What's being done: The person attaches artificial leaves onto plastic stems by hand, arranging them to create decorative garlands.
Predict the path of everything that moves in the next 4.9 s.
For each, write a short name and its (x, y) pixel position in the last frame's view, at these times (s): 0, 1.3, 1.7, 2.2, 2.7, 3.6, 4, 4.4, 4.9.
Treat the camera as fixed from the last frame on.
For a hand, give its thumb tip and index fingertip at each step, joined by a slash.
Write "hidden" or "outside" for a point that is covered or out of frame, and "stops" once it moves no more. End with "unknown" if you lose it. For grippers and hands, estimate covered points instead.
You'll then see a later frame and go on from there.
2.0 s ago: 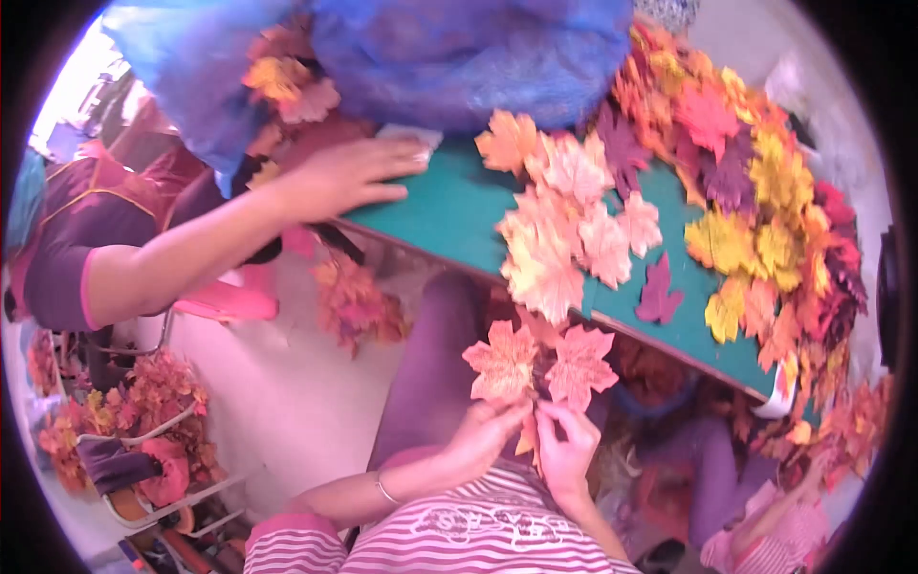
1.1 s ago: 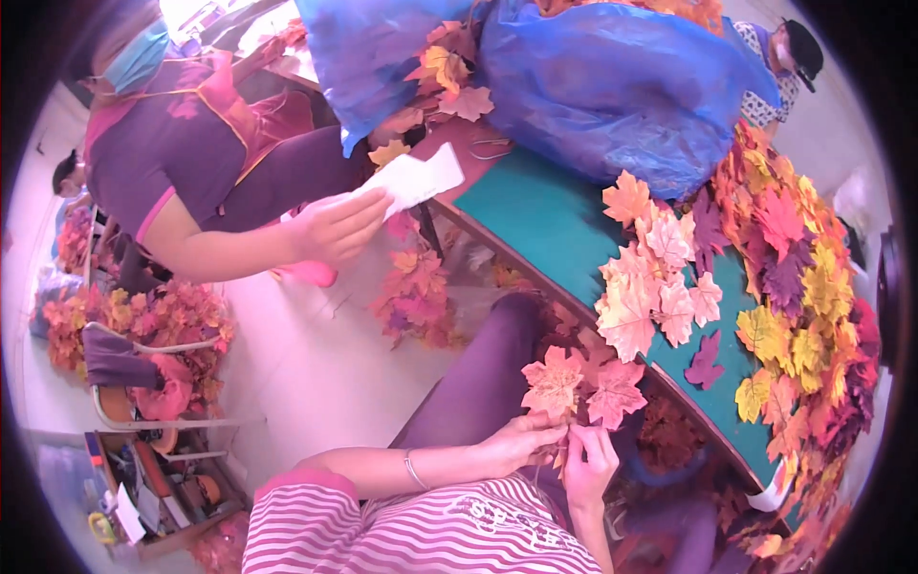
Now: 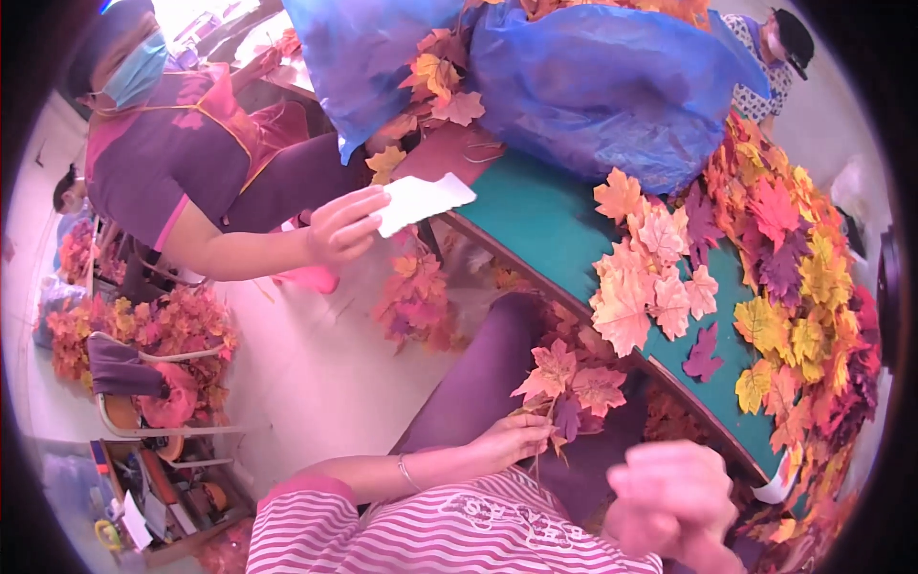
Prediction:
left hand: (550, 429)/(554, 423) (546, 424)/(550, 422) (547, 433)/(553, 428) (547, 438)/(554, 433) (552, 437)/(563, 430) (557, 401)/(569, 390) (540, 384)/(551, 367) (521, 346)/(530, 334) (541, 389)/(550, 377)

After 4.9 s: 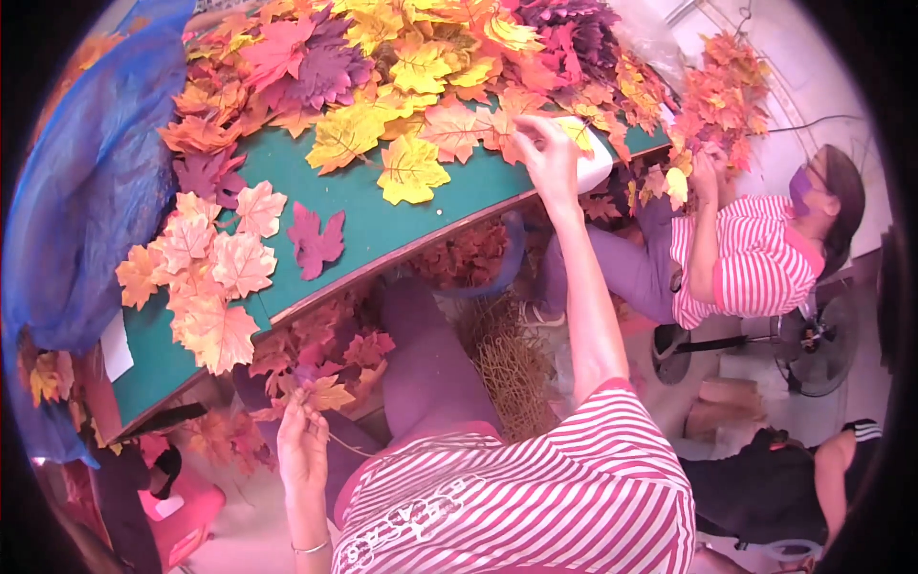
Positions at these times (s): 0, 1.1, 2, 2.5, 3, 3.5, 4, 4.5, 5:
artificial maple leaf garland: (318, 370) (328, 372) (304, 391) (302, 394) (298, 394) (294, 394) (293, 391) (308, 381) (334, 355)
orange maple leaf: (503, 133) (392, 443) (385, 444) (389, 454) (386, 447) (376, 451) (378, 449) (385, 446) (341, 380)
left hand: (298, 409)/(299, 387) (352, 420)/(348, 399) (344, 417)/(346, 418) (343, 417)/(346, 417) (338, 417)/(344, 418) (331, 412)/(336, 416) (345, 415)/(341, 418) (355, 418)/(355, 422) (351, 408)/(354, 392)
right hand: (516, 133)/(515, 122) (376, 422)/(381, 411) (372, 411)/(366, 400) (367, 425)/(365, 415) (378, 420)/(367, 412) (364, 424)/(358, 415) (368, 423)/(362, 417) (368, 420)/(368, 414) (366, 398)/(352, 389)

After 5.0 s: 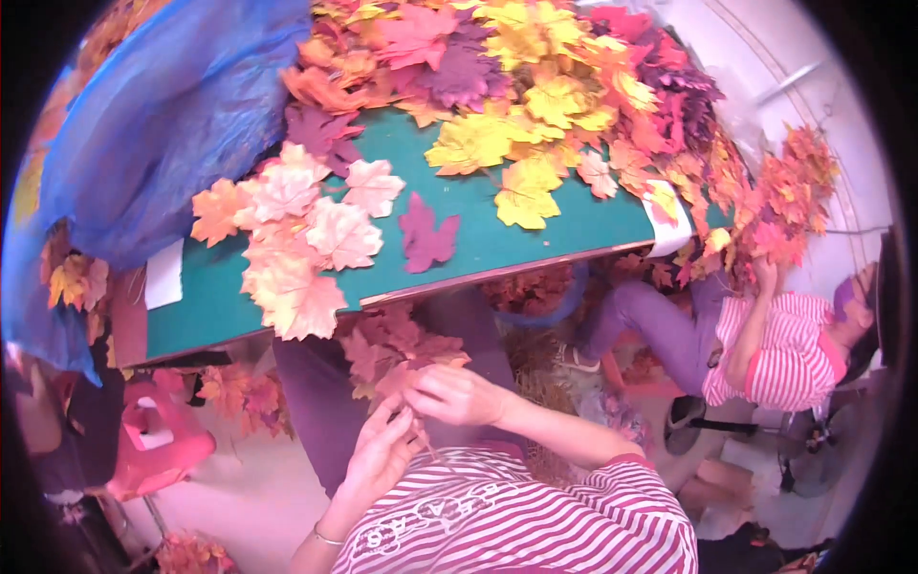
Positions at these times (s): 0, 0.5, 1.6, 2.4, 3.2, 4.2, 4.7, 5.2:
artificial maple leaf garland: (399, 356) (380, 366) (372, 376) (378, 366) (361, 370) (351, 372) (373, 383) (392, 365)
orange maple leaf: (399, 382) (377, 426) (375, 433) hidden hidden hidden hidden hidden
pale peach maple leaf: (372, 188) (356, 188) (307, 164) (373, 495) (427, 453) (423, 450) (424, 456) (428, 414)
small orange veined maple leaf: hidden hidden hidden hidden hidden hidden (614, 168) (631, 155)
left hand: (401, 411)/(406, 396) (379, 417)/(374, 404) (378, 431)/(368, 414) (397, 441)/(374, 406) (387, 416)/(393, 411) (387, 410)/(390, 405) (393, 425)/(405, 416) (411, 421)/(409, 397)
right hand: (421, 406)/(411, 394) (360, 206)/(355, 190) (349, 173)/(356, 168) (347, 471)/(339, 455) (413, 423)/(420, 417) (410, 423)/(409, 414) (412, 434)/(404, 425) (626, 176)/(632, 167)

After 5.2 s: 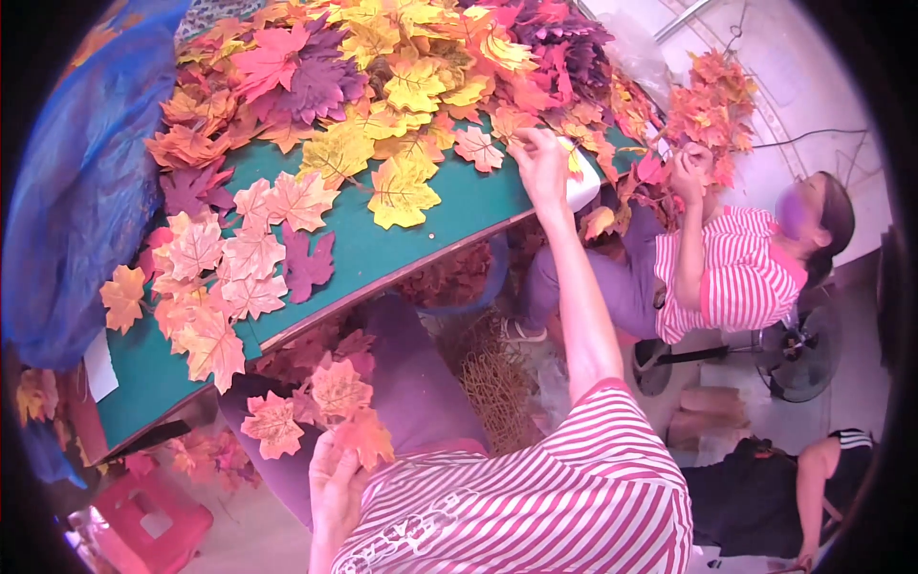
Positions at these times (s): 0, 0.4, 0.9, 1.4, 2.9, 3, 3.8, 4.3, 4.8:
artificial maple leaf garland: (318, 399) (291, 390) (298, 395) (287, 406) (284, 454) (283, 457) (300, 483) (300, 476) (309, 471)
pale peach maple leaf: (366, 438) (313, 431) (329, 428) (289, 430) hidden hidden hidden hidden hidden
small orange veined maple leaf: (512, 122) (460, 129) (352, 521) (347, 468) (351, 463) (350, 466) (363, 483) (364, 489) hidden
left hand: (351, 449)/(344, 426) (303, 442)/(297, 425) (313, 438)/(309, 427) (310, 439)/(315, 426) (251, 508)/(242, 495) (251, 514)/(243, 500) (272, 549)/(266, 535) (265, 558)/(258, 549) (271, 572)/(268, 558)
right hand: (514, 145)/(519, 134) (493, 126)/(498, 119) (350, 507)/(338, 495) (339, 442)/(335, 430) (343, 444)/(320, 432) (342, 447)/(313, 434) (349, 474)/(311, 430) (356, 479)/(309, 457) (365, 495)/(327, 501)

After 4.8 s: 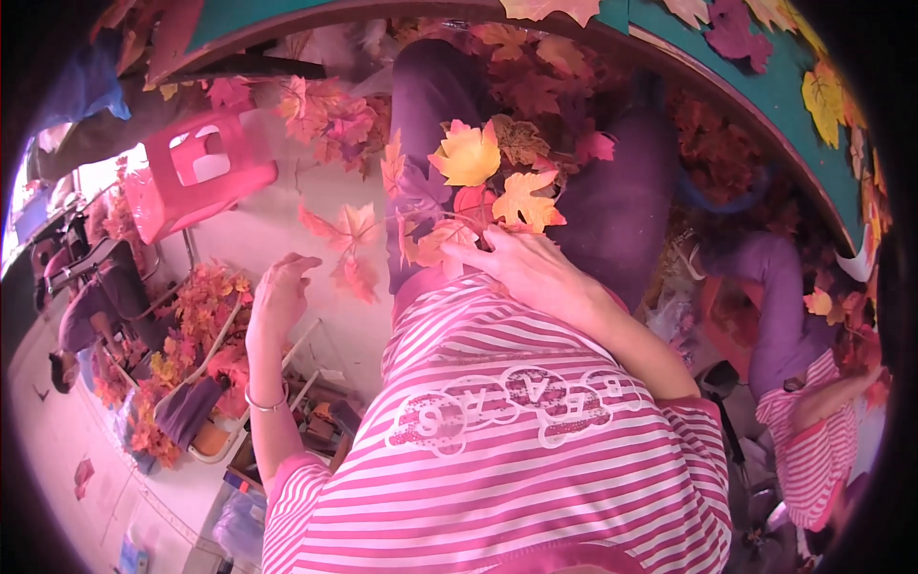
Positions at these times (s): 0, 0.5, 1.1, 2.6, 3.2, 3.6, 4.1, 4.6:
artificial maple leaf garland: (459, 198) (468, 175) (356, 192) (398, 214) (408, 203) (420, 194) (437, 180) (343, 228)
small orange veined maple leaf: hidden hidden (526, 280) (466, 268) (484, 241) (516, 218) (502, 322) (522, 317)
left hand: (302, 277)/(311, 260) (448, 234)/(470, 216) (272, 253)/(270, 234) (338, 283)/(341, 262) (354, 283)/(362, 268) (371, 288)/(399, 252) (379, 264)/(410, 221) (209, 330)/(202, 309)
right hand: (496, 272)/(450, 247) (499, 272)/(450, 249) (517, 244)/(486, 209) (435, 249)/(411, 198) (453, 213)/(426, 147) (483, 184)/(464, 137) (497, 271)/(430, 246) (504, 283)/(466, 243)

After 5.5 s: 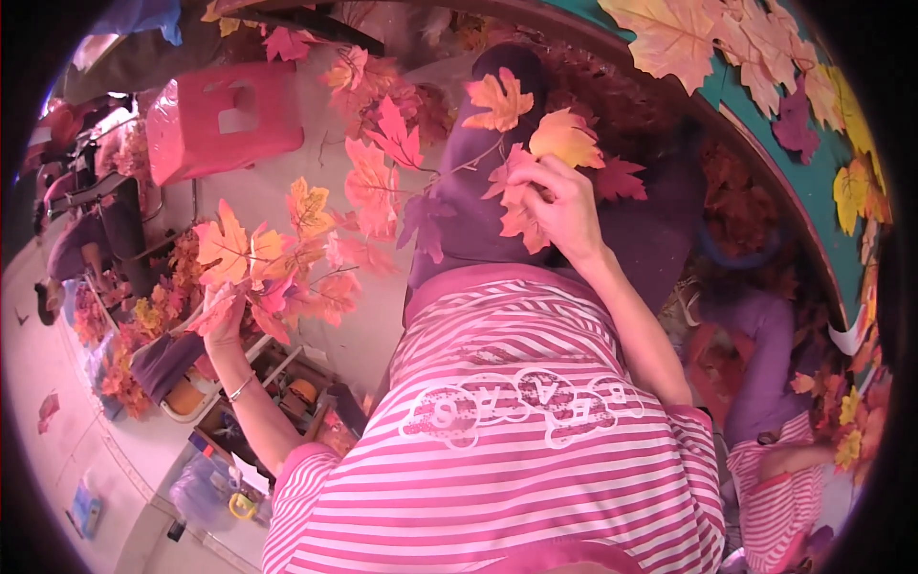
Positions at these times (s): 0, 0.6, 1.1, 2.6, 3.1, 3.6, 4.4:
artificial maple leaf garland: (366, 222) (397, 234) (399, 249) (329, 235) (421, 182) (445, 172) (371, 176)
small orange veined maple leaf: (526, 222) (570, 222) (567, 222) (559, 214) (521, 245) (592, 266) (581, 156)
left hand: (225, 285)/(222, 273) (268, 294)/(258, 275) (280, 302)/(279, 289) (213, 313)/(220, 301) (290, 230)/(281, 202) (316, 192)/(329, 184) (209, 264)/(220, 258)
right hand: (526, 187)/(519, 179) (572, 191)/(564, 181) (571, 193)/(563, 183) (564, 184)/(562, 152) (519, 215)/(516, 206) (611, 237)/(620, 205) (578, 124)/(580, 111)

